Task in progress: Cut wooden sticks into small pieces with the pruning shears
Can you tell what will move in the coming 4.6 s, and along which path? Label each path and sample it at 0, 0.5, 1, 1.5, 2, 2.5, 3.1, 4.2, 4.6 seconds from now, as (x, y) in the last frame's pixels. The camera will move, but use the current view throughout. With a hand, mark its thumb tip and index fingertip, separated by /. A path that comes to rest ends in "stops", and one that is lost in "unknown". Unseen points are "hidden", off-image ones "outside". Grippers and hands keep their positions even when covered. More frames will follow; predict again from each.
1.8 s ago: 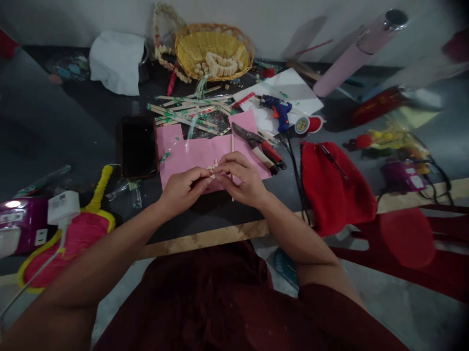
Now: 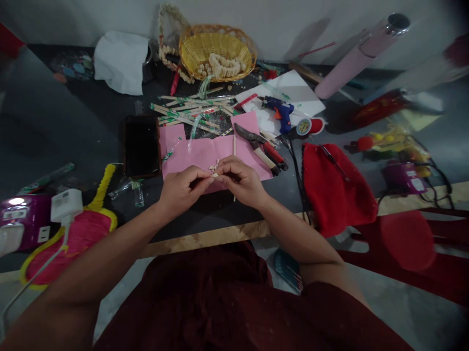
pruning shears with red and black handles: (259, 145) (259, 145) (259, 145) (259, 145) (260, 145) (309, 112) (228, 152) (221, 161) (220, 164)
short wooden stick piece: (214, 175) (213, 175) (213, 173) (205, 164) (205, 164) (202, 160) (188, 146) (191, 158) (190, 161)
left hand: (212, 179)/(211, 178) (210, 177)/(211, 176) (209, 177)/(210, 176) (205, 168)/(204, 168) (204, 168)/(204, 168) (203, 163)/(203, 164) (191, 151)/(190, 153) (199, 160)/(197, 162) (198, 162)/(197, 167)
right hand: (216, 178)/(217, 177) (215, 176)/(216, 175) (217, 174)/(217, 174) (232, 162)/(223, 162) (260, 157)/(264, 154) (279, 140)/(286, 143) (242, 169)/(230, 155) (234, 174)/(228, 146) (230, 171)/(225, 153)

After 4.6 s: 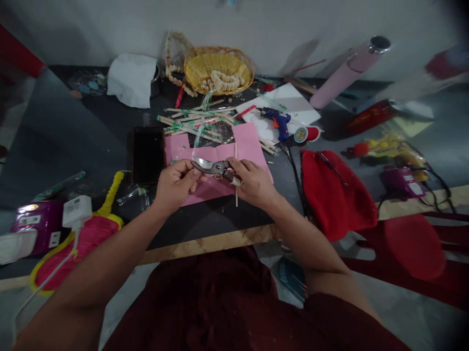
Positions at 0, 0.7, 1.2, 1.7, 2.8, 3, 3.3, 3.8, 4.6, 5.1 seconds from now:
short wooden stick piece: (195, 168) (195, 172) (195, 169) (195, 170) (196, 170) (196, 171) (195, 171) (196, 176) (196, 174) (198, 179)
left hand: (202, 169)/(201, 174) (206, 174)/(203, 180) (204, 172)/(203, 177) (203, 172)/(201, 179) (205, 173)/(206, 179) (205, 175)/(204, 182) (205, 174)/(203, 182) (207, 179)/(207, 185) (207, 177)/(206, 184) (210, 184)/(210, 188)
right hand: (232, 177)/(227, 160) (233, 178)/(226, 160) (235, 178)/(227, 155) (234, 176)/(226, 160) (235, 179)/(226, 156) (235, 180)/(225, 159) (234, 178)/(226, 161) (236, 180)/(226, 161) (235, 180)/(226, 159) (245, 178)/(229, 154)

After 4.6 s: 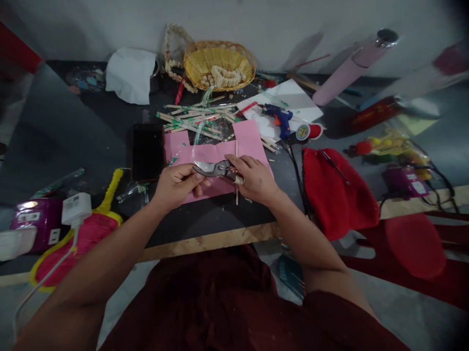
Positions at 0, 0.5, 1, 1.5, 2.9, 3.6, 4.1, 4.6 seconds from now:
pruning shears with red and black handles: (225, 170) (229, 171) (254, 143) (255, 145) (260, 148) stops
short wooden stick piece: (196, 172) (198, 176) (206, 167) (212, 172) (207, 168) (216, 175) (216, 181) (212, 172)
left hand: (206, 174)/(206, 182) (210, 182)/(209, 186) (207, 172)/(206, 177) (214, 176)/(214, 179) (204, 173)/(208, 167) (212, 179)/(216, 179) (213, 183)/(218, 183) (209, 176)/(214, 170)
right hand: (235, 178)/(226, 157) (245, 176)/(229, 152) (250, 159)/(257, 134) (254, 153)/(261, 140) (238, 162)/(229, 162) (222, 180)/(218, 177) (226, 183)/(222, 184) (239, 162)/(234, 160)

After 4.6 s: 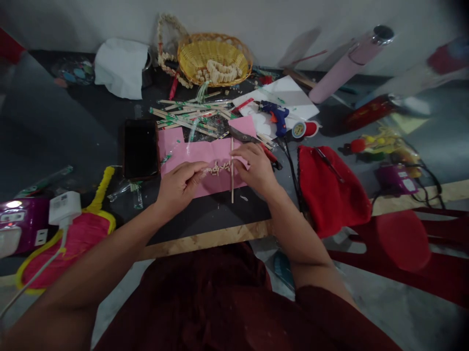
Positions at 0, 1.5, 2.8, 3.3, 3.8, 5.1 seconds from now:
left hand: (203, 174)/(209, 168) (208, 176)/(209, 171) (209, 177)/(208, 178) stops
right hand: (234, 160)/(229, 158) (214, 173)/(212, 173) (216, 177)/(214, 175) (213, 178)/(213, 178) stops

